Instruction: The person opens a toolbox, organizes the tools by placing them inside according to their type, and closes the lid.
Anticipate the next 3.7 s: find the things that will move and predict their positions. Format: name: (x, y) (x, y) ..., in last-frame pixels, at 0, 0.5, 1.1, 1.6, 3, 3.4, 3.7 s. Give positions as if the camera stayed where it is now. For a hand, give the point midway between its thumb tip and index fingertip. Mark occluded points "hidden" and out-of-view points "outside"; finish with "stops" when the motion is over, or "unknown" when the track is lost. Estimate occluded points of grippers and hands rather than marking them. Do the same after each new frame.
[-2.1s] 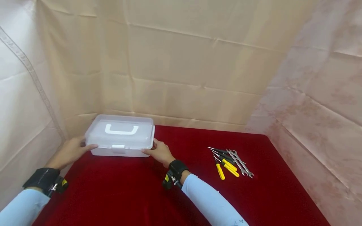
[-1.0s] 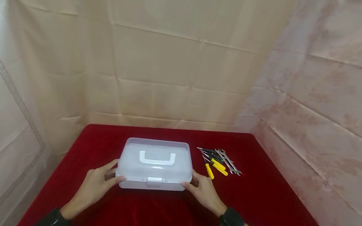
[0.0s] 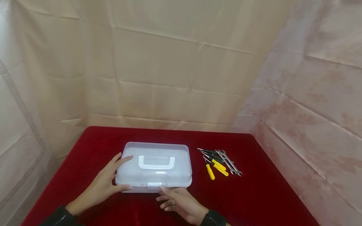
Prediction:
right hand: (162, 191) (158, 188) (158, 188) (157, 192) (185, 175) (187, 170) (191, 162)

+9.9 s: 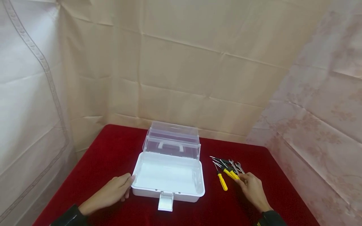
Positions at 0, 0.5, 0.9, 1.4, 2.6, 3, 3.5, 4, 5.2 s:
yellow-handled screwdriver: (232, 173) (232, 171) (231, 171) (229, 172) (224, 171) (221, 172) (218, 173) (216, 173) (210, 175)
right hand: (237, 178) (236, 177) (235, 178) (233, 178) (229, 178) (226, 179) (223, 180) (221, 180) (214, 181)

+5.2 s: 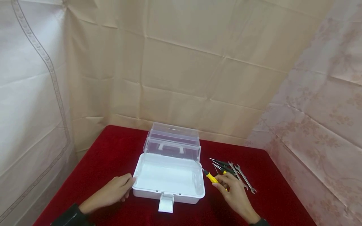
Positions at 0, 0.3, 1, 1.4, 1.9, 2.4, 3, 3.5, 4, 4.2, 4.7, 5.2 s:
yellow-handled screwdriver: (210, 176) (207, 176) (201, 177) (196, 178) (190, 181) (185, 184) (181, 192) hidden hidden hidden hidden hidden
right hand: (214, 183) (212, 183) (207, 183) (203, 184) (198, 186) (193, 188) (191, 191) (206, 182) (224, 187) (224, 188) (228, 192) (229, 191)

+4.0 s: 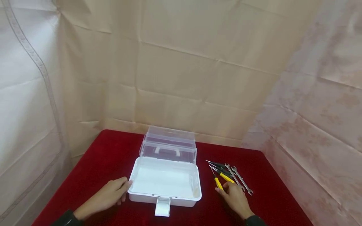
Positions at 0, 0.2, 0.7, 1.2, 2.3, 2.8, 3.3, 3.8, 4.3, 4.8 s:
yellow-handled screwdriver: (217, 180) (217, 181) (217, 185) (220, 183) (225, 174) (225, 175) (224, 175) (222, 174) (219, 174) (216, 174)
right hand: (220, 189) (221, 190) (225, 193) (226, 192) (231, 182) (231, 183) (230, 183) (227, 182) (225, 182) (222, 182)

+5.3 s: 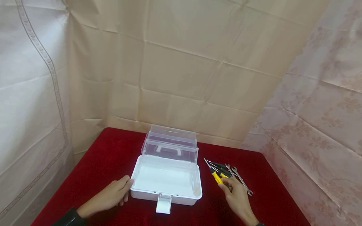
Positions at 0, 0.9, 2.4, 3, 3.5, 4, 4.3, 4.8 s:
yellow-handled screwdriver: (215, 174) (213, 174) (204, 176) (200, 176) (194, 178) (191, 180) (189, 183) (186, 185)
right hand: (220, 183) (218, 183) (211, 184) (206, 184) (201, 185) (199, 186) (197, 187) (196, 188)

